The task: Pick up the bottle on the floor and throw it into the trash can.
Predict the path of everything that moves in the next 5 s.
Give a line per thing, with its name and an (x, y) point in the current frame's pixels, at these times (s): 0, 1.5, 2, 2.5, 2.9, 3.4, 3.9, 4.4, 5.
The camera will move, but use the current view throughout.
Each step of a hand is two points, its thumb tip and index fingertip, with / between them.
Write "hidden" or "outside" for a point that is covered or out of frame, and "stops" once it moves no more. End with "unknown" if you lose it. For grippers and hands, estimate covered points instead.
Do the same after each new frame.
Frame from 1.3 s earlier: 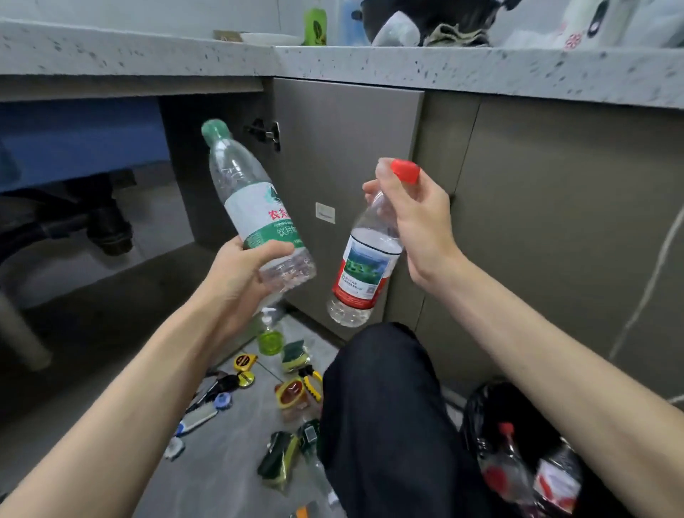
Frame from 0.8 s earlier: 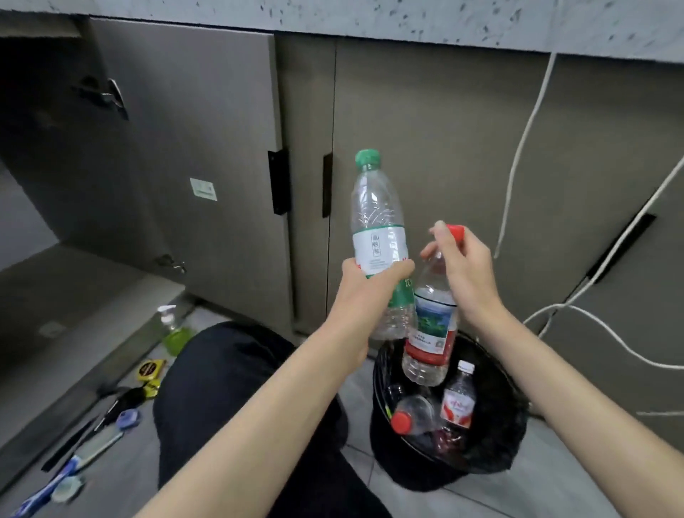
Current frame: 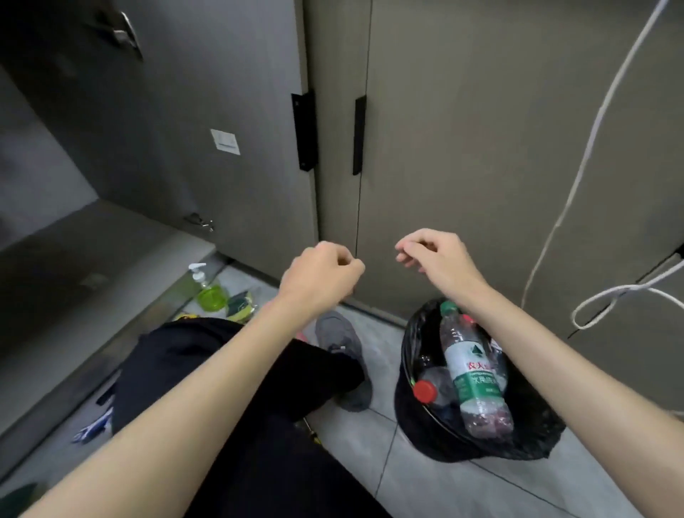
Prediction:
clear bottle with dark green label and white cap: hidden (261, 384) (254, 386) (197, 419) (206, 412) (208, 416) (182, 396) (24, 227) (424, 308)
red and yellow packet: (241, 348) (241, 348) (241, 348) (236, 345) (234, 349) (238, 389) (218, 349) (152, 205) (479, 320)
green and yellow sponge in clear bag: hidden (239, 405) (209, 418) (165, 459) stops
left hand: (356, 265)/(356, 281) (230, 424)/(214, 410) (209, 432)/(181, 427) (194, 427)/(178, 410) (217, 442)/(186, 406) (218, 455)/(185, 414) (188, 405)/(173, 413) (82, 239)/(89, 239) (420, 327)/(403, 272)
right hand: (408, 249)/(397, 254) (257, 399)/(259, 380) (241, 407)/(252, 380) (227, 368)/(231, 359) (231, 367)/(232, 345) (249, 391)/(244, 376) (214, 358)/(224, 332) (162, 208)/(164, 178) (465, 326)/(479, 300)

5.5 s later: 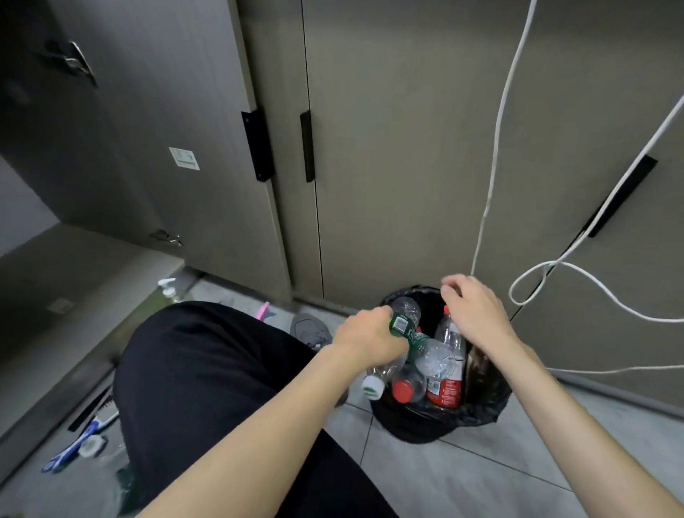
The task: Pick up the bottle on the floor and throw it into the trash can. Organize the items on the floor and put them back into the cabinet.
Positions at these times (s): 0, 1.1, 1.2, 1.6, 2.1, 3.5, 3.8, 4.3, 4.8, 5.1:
pink spray bottle: (263, 311) (263, 311) (257, 353) (255, 353) (170, 409) (186, 384) (186, 384) (189, 385) (129, 271) (156, 294)
pump bottle of green soap: (170, 293) (170, 293) (170, 293) (170, 293) (170, 293) (156, 300) (161, 291) (165, 288) (149, 264) (152, 266)
purple-capped bottle of green liquid: outside outside outside outside outside (164, 344) (167, 354) (163, 345) stops
left hand: (402, 341)/(389, 322) (99, 453)/(92, 465) (111, 476)/(103, 484) (111, 449)/(114, 447) outside (158, 332)/(139, 332) (164, 325)/(158, 316) (192, 344)/(183, 353) (96, 246)/(96, 255) (141, 270)/(138, 275)
right hand: (447, 288)/(440, 283) (197, 347)/(203, 342) (229, 340)/(228, 329) (234, 337)/(243, 331) (140, 391)/(152, 383) (158, 288)/(157, 283) (176, 276)/(177, 276) (178, 263)/(182, 269) (168, 254)/(172, 259) (173, 256)/(179, 261)

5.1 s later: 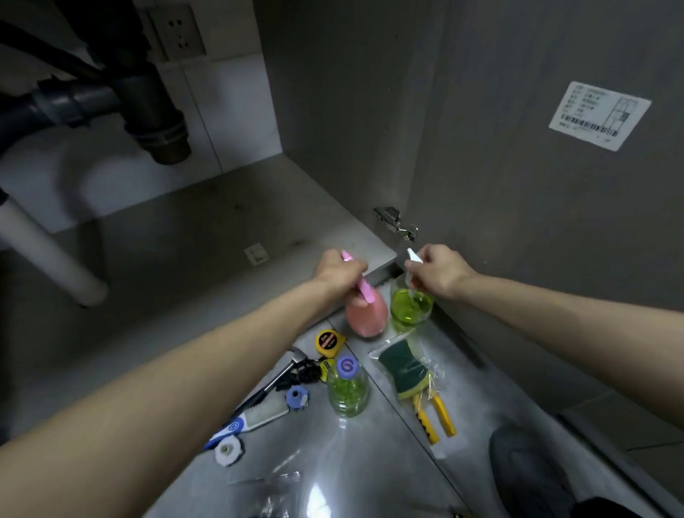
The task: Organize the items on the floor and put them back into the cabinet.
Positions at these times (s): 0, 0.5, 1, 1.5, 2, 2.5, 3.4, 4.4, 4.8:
pink spray bottle: (366, 308) (364, 305) (359, 304) (359, 304) (361, 303) (347, 312) stops
pump bottle of green soap: (411, 300) (396, 291) (387, 280) (387, 280) (387, 280) (387, 280) (403, 285) (376, 288) (373, 293)
purple-capped bottle of green liquid: (347, 387) (347, 387) (347, 387) (363, 375) (395, 310) (381, 310) (423, 308) (405, 303) (406, 301)
left hand: (363, 268)/(358, 275) (376, 265)/(359, 267) (344, 287)/(344, 295) (332, 309)/(331, 313) (365, 266)/(364, 281) (347, 280)/(345, 298) (398, 274)/(405, 254) (364, 277)/(369, 271) (347, 289)/(355, 283)
right hand: (406, 261)/(413, 275) (405, 284)/(401, 282) (384, 297)/(380, 301) (367, 346)/(370, 337) (394, 272)/(406, 271) (371, 270)/(384, 267) (445, 281)/(438, 269) (412, 274)/(412, 264) (412, 276)/(414, 276)

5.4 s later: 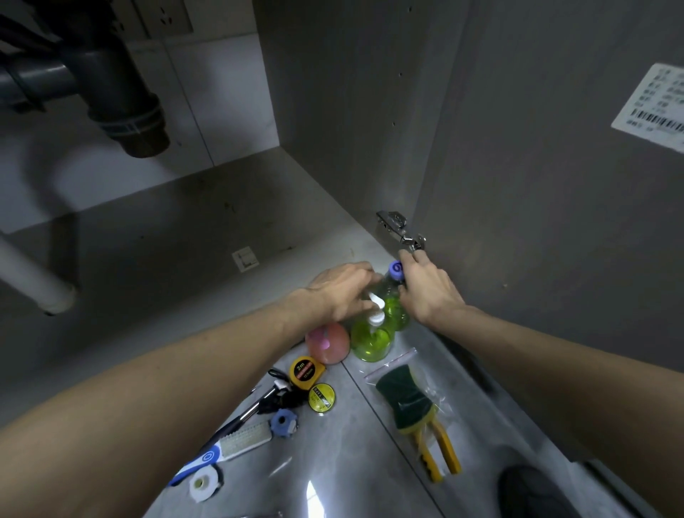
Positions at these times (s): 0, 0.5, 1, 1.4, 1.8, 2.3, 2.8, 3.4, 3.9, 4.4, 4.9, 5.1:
purple-capped bottle of green liquid: (394, 299) (400, 285) stops
claw hammer: (252, 409) (252, 409) (252, 409) (252, 409) (252, 409) (252, 409) (258, 408) (265, 411) (168, 509) outside outside outside
left hand: (375, 301)/(375, 287) (335, 292)/(318, 314) (312, 304)/(314, 325) (326, 290)/(317, 309) (261, 377)/(256, 379) (219, 448)/(229, 428) (241, 432)/(234, 431) (252, 433)/(246, 429) outside outside outside outside
right hand: (405, 287)/(401, 265) (366, 305)/(378, 305) (360, 299)/(367, 309) (367, 305)/(367, 305) (370, 451)/(370, 466) (301, 454)/(295, 429) (311, 451)/(307, 434) outside outside outside outside outside

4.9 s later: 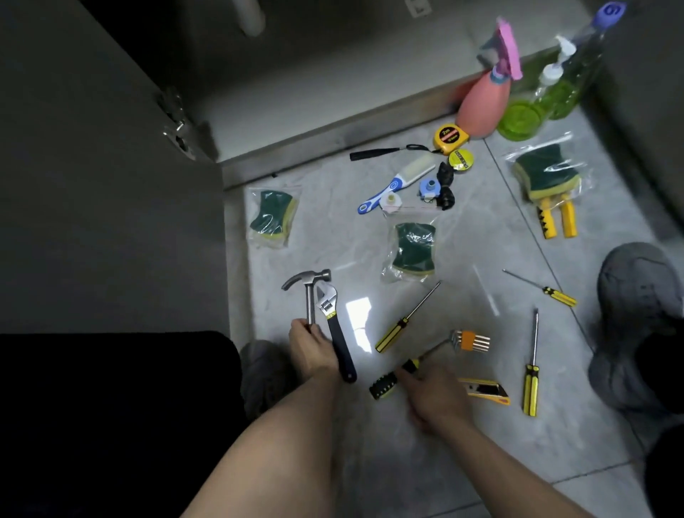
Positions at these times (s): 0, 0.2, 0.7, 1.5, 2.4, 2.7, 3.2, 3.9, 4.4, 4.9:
adjustable wrench: (336, 331) (336, 331) (331, 322) (337, 313) stops
yellow and black striped screwdriver: (405, 320) (405, 320) (405, 320) (405, 320) (368, 343) (373, 335) stops
screwdriver with black dotted grip: (401, 373) (401, 373) (401, 373) (401, 373) (403, 379) (404, 371) (393, 330) stops
long yellow and black striped screwdriver: (532, 367) (532, 367) (532, 367) (532, 367) (532, 367) (532, 367) (532, 367) (534, 362) (414, 346) (415, 337)
yellow utility knife: (481, 390) (481, 390) (459, 386) (467, 367) (485, 394) stops
left hand: (310, 328)/(310, 329) (307, 327)/(307, 332) (348, 342)/(335, 343) (346, 340)/(338, 336) (375, 359)/(364, 361) (379, 343)/(371, 356) (379, 346)/(370, 355) (378, 349)/(367, 343) (380, 353)/(368, 348) (382, 351)/(369, 349)
right hand: (398, 368)/(414, 398) (402, 376)/(404, 397) (478, 397)/(478, 386) (459, 385)/(473, 380) (402, 373)/(408, 390) (403, 375)/(411, 393) (387, 333)/(404, 338) (523, 388)/(547, 389) (421, 369)/(427, 375) (417, 357)/(425, 362)

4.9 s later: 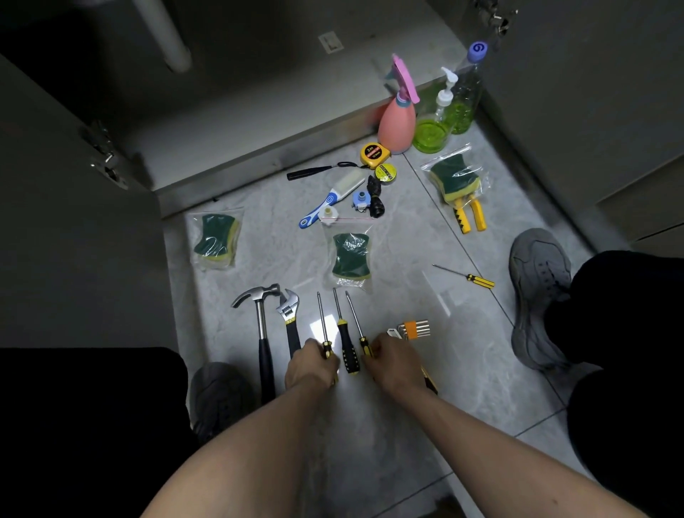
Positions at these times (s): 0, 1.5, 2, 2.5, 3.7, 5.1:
green and yellow sponge in clear bag: (351, 255) (351, 255) (351, 255) (351, 255) (345, 243) (320, 251)
yellow and black striped screwdriver: (325, 340) (329, 342) (336, 318) stops
small yellow screwdriver: (470, 278) (380, 353) stops
yellow utility knife: (423, 375) hidden (414, 359) (478, 328) (429, 312) (432, 311)
hex key set in orange holder: (414, 329) (414, 329) (414, 329) (433, 318) (397, 325) (397, 325)
yellow tape measure: (374, 154) (374, 154) (374, 154) (374, 154) (374, 154) (395, 153)
left hand: (334, 353)/(323, 354) (327, 350)/(322, 349) (367, 312)/(371, 315) (428, 311)/(411, 305) (347, 268)/(337, 238) (402, 162)/(388, 148)
right hand: (366, 353)/(374, 357) (386, 331)/(391, 335) (424, 382)/(432, 382) (468, 355)/(474, 359) (410, 221)/(408, 226) (431, 304)/(452, 321)

